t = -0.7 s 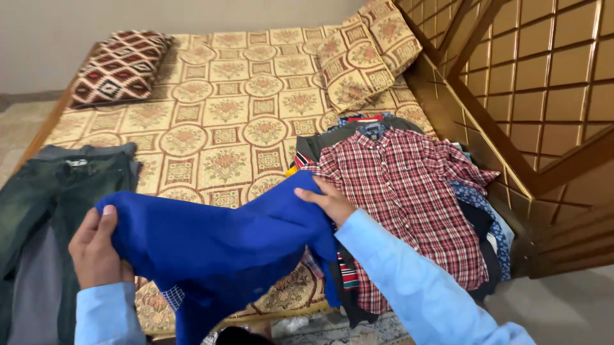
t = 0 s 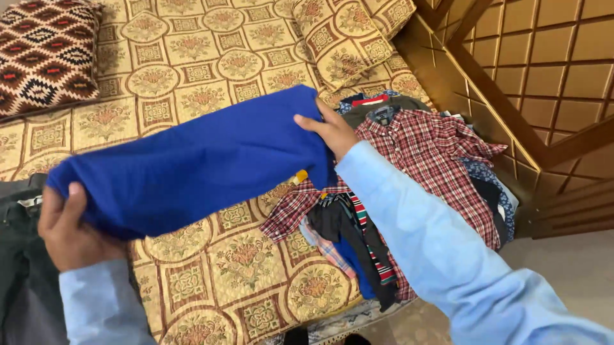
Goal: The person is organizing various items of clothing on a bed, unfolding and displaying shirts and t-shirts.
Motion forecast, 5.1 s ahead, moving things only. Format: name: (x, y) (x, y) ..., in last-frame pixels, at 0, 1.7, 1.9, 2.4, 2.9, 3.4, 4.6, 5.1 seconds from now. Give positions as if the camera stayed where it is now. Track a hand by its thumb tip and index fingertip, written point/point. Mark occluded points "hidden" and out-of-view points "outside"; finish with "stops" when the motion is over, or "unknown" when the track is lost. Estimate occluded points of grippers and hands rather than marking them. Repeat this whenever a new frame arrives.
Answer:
blue t-shirt with white grid stripe: (197, 163) (267, 234) (269, 220) (262, 217) (267, 212) (269, 217) (253, 240) (258, 230)
left hand: (83, 187)/(81, 164) (229, 314)/(224, 318) (230, 255)/(225, 254) (224, 219)/(201, 219) (219, 213)/(221, 209) (205, 232)/(194, 244) (189, 258)/(183, 263) (216, 231)/(207, 209)
right hand: (298, 121)/(295, 100) (338, 263)/(342, 249) (313, 244)/(311, 218) (316, 263)/(301, 222) (319, 269)/(305, 230) (321, 267)/(307, 229) (227, 291)/(233, 289) (290, 214)/(295, 190)

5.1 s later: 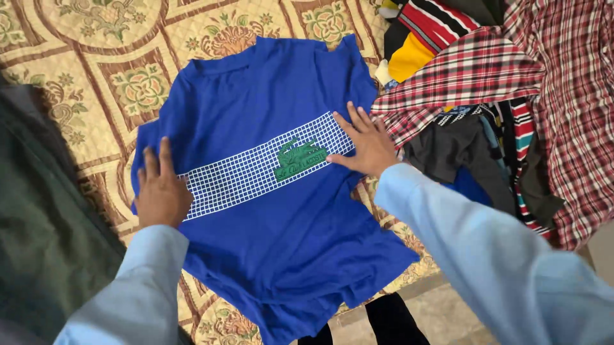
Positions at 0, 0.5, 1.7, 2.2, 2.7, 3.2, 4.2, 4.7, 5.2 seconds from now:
blue t-shirt with white grid stripe: (269, 187) (262, 184) (270, 178) (281, 187) (293, 200) (300, 226) (259, 171) (238, 132) (252, 138)
left hand: (186, 185)/(157, 142) (189, 208)/(123, 174) (184, 186)/(169, 175) (266, 181)/(260, 159) (235, 185)/(216, 156) (220, 214)/(219, 205) (80, 230)/(73, 225) (128, 170)/(84, 171) (63, 208)/(56, 215)
right hand: (326, 160)/(336, 111) (378, 151)/(378, 105) (318, 162)/(316, 116) (276, 151)/(275, 160) (263, 170)/(263, 167) (305, 230)/(304, 223) (369, 30)/(369, 23) (321, 51)/(345, 24) (369, 84)/(372, 75)

